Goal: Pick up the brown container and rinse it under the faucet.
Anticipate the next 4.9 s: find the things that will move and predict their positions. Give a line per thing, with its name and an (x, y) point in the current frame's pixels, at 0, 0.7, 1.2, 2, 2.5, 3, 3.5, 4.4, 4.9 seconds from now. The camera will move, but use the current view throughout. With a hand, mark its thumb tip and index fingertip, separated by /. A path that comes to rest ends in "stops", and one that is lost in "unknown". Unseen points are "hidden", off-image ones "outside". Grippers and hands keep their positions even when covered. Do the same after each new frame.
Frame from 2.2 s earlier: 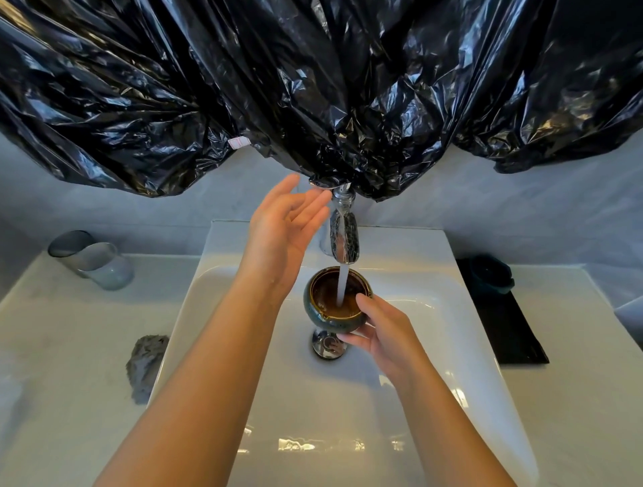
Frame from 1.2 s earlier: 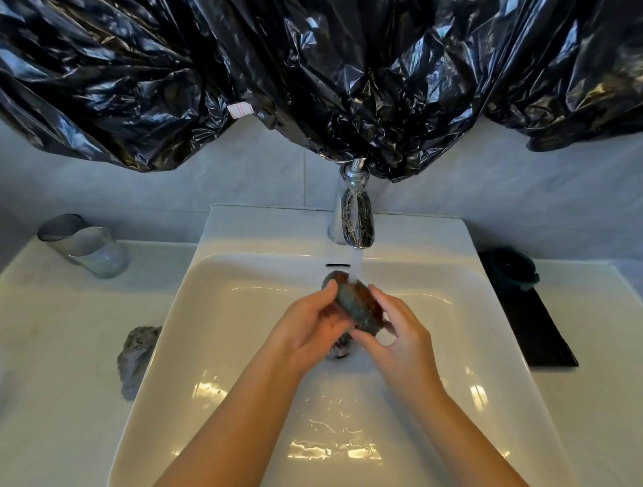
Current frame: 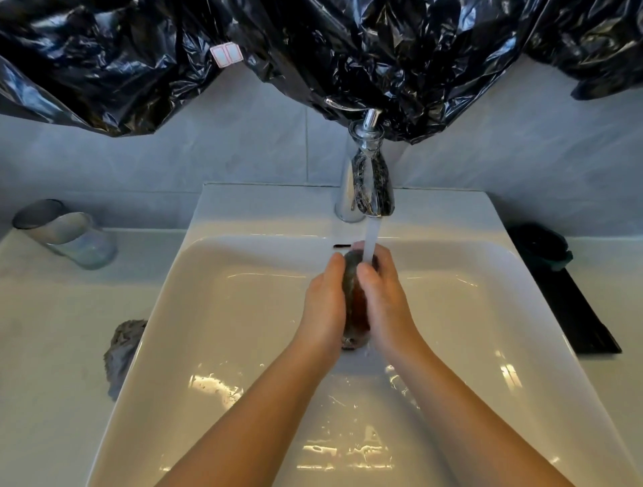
brown ceramic container with green rim: (356, 293) (376, 294) (378, 286) (360, 289) (352, 290) (357, 297) (365, 298) (369, 308) (356, 296)
left hand: (345, 256)/(378, 267) (372, 265)/(380, 297) (372, 339)/(367, 324) (379, 325)/(386, 285) (372, 330)/(361, 322) (321, 275)/(322, 269) (339, 275)/(336, 281) (347, 293)/(351, 286) (326, 274)/(323, 271)
right hand: (363, 258)/(348, 258) (389, 249)/(367, 261) (398, 253)/(368, 258) (372, 268)/(348, 271) (368, 271)/(352, 265) (367, 276)/(358, 260) (380, 280)/(372, 278) (384, 278)/(378, 275) (377, 286)/(366, 271)

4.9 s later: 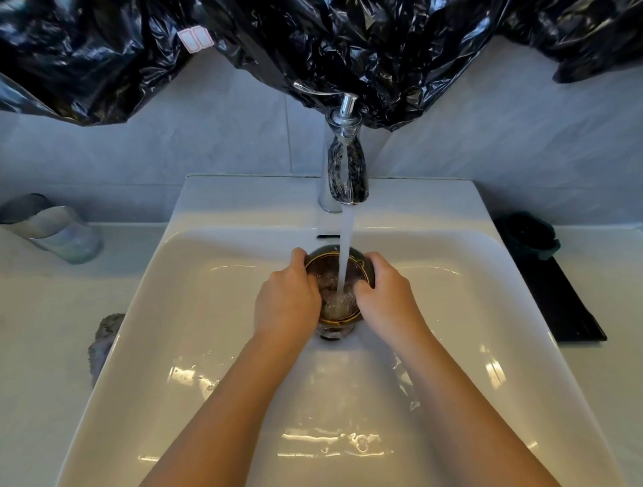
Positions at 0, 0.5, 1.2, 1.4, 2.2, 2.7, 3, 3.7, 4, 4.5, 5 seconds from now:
brown ceramic container with green rim: (339, 286) (350, 290) (342, 297) (348, 298) (353, 281) (341, 285) (349, 281) (338, 270) (334, 283) (346, 281) (338, 286)
left hand: (307, 265)/(306, 262) (326, 278)/(335, 272) (331, 266)/(334, 264) (330, 286)/(337, 268) (344, 312)/(358, 309) (336, 323)/(325, 277) (342, 320)/(340, 310) (343, 259)/(363, 288) (321, 245)/(357, 256) (311, 241)/(344, 258) (311, 249)/(327, 240)
right hand: (359, 276)/(349, 261) (357, 256)/(361, 265) (325, 293)/(358, 278) (349, 264)/(360, 278) (364, 256)/(361, 270) (352, 260)/(348, 266) (361, 258)/(359, 266) (361, 242)/(327, 249) (329, 252)/(320, 241) (363, 248)/(344, 252) (361, 250)/(328, 261)

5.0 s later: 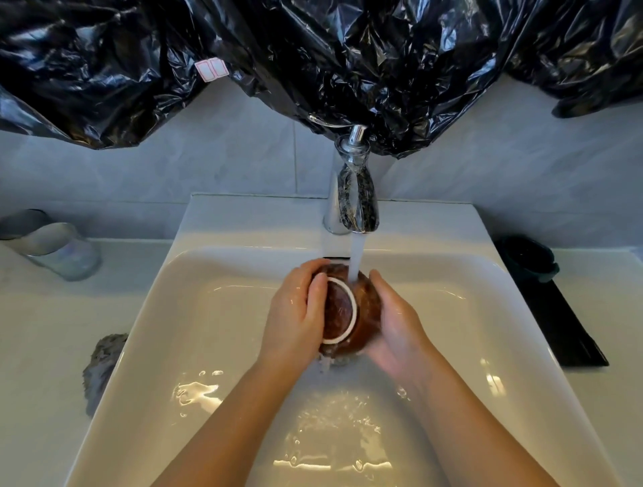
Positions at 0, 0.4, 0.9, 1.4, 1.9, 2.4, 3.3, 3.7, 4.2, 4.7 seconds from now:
brown ceramic container with green rim: (345, 310) (341, 311) (346, 310) (361, 298) (355, 306) (335, 289) (347, 312) (355, 312) (349, 309) (349, 306)
left hand: (319, 273)/(333, 264) (329, 259)/(348, 282) (332, 261)/(366, 284) (379, 331)/(352, 256) (314, 279)/(340, 286) (307, 270)/(342, 268) (328, 273)/(361, 278) (335, 277)/(363, 292) (324, 275)/(358, 285) (321, 271)/(357, 285)
right hand: (366, 273)/(333, 284) (352, 275)/(323, 296) (359, 277)/(325, 288) (385, 266)/(350, 266) (373, 274)/(337, 277) (344, 276)/(338, 249) (355, 268)/(333, 281) (355, 268)/(334, 282) (352, 265)/(332, 279) (364, 266)/(343, 264)

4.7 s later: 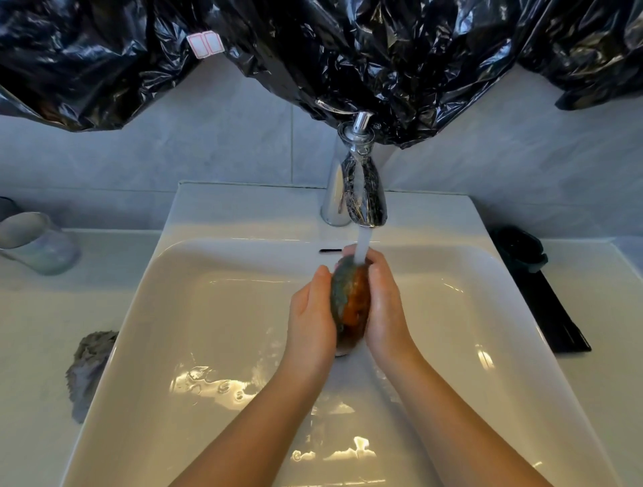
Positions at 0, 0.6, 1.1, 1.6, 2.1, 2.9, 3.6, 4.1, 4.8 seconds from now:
brown ceramic container with green rim: (351, 300) (355, 300) (356, 307) (355, 305) (353, 311) (334, 296) (352, 298) (354, 289) (350, 315)
left hand: (323, 266)/(360, 279) (333, 271)/(363, 294) (325, 273)/(359, 300) (324, 270)/(357, 301) (325, 269)/(361, 286) (307, 255)/(339, 271) (343, 336)/(361, 328) (316, 285)/(308, 268) (298, 285)/(329, 297)
right hand: (366, 260)/(344, 258) (362, 261)/(334, 280) (363, 262)/(340, 278) (365, 259)/(337, 273) (367, 260)/(345, 264) (353, 271)/(329, 274) (366, 270)/(338, 277) (370, 265)/(349, 274) (360, 270)/(340, 286)

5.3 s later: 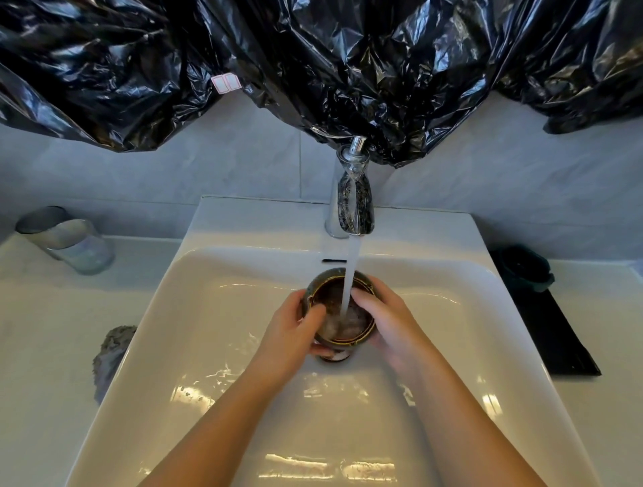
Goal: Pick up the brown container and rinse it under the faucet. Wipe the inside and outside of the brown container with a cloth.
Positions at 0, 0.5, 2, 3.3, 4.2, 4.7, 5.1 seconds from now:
brown ceramic container with green rim: (341, 308) (358, 290) (330, 330) (310, 403) (364, 426) (362, 431) (362, 431)
gray cloth: (113, 360) (113, 360) (113, 360) (109, 297) (281, 356) (267, 312) (259, 272)
left hand: (321, 305)/(325, 297) (342, 302)/(341, 260) (318, 323)/(315, 281) (118, 316)/(116, 281) (283, 336)/(280, 319) (238, 241)/(263, 246) (225, 196)/(250, 199)
right hand: (348, 289)/(340, 279) (364, 285)/(361, 272) (345, 351)/(329, 291) (333, 375)/(328, 368) (373, 387)/(375, 368) (278, 286)/(281, 269) (264, 276)/(277, 253)

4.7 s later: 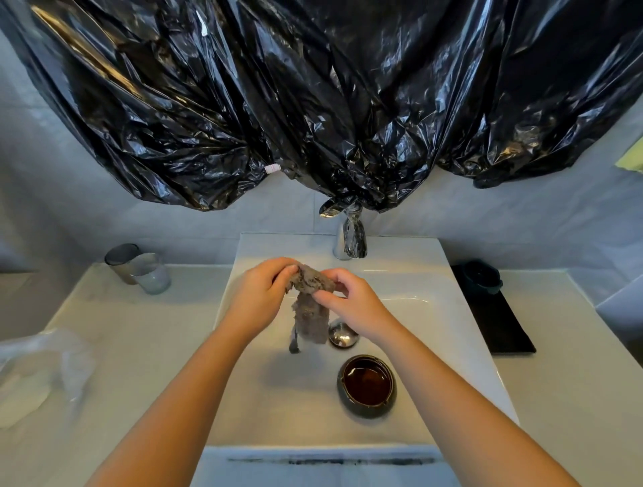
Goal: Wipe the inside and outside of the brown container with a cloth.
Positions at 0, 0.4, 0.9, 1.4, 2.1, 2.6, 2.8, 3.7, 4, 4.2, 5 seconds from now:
gray cloth: (310, 303) (307, 281) (307, 284) (307, 294) (313, 311) (311, 323) (308, 336) (306, 327) (303, 325) (302, 322) (316, 309)
left hand: (290, 265)/(303, 267) (286, 241)/(301, 243) (298, 294)/(303, 277) (307, 309)/(313, 264) (301, 324)/(320, 279) (299, 327)/(300, 321) (299, 348)/(298, 348) (312, 293)/(318, 294) (293, 300)/(302, 293) (287, 299)/(295, 290) (299, 305)/(311, 291)
right hand: (313, 290)/(313, 281) (304, 285)/(309, 271) (309, 311)/(299, 261) (313, 313)/(308, 294) (303, 329)/(301, 326) (307, 342)/(308, 340) (305, 341)/(310, 328) (296, 344)/(299, 343) (296, 330)/(298, 331) (297, 325)/(301, 318) (326, 308)/(323, 302)

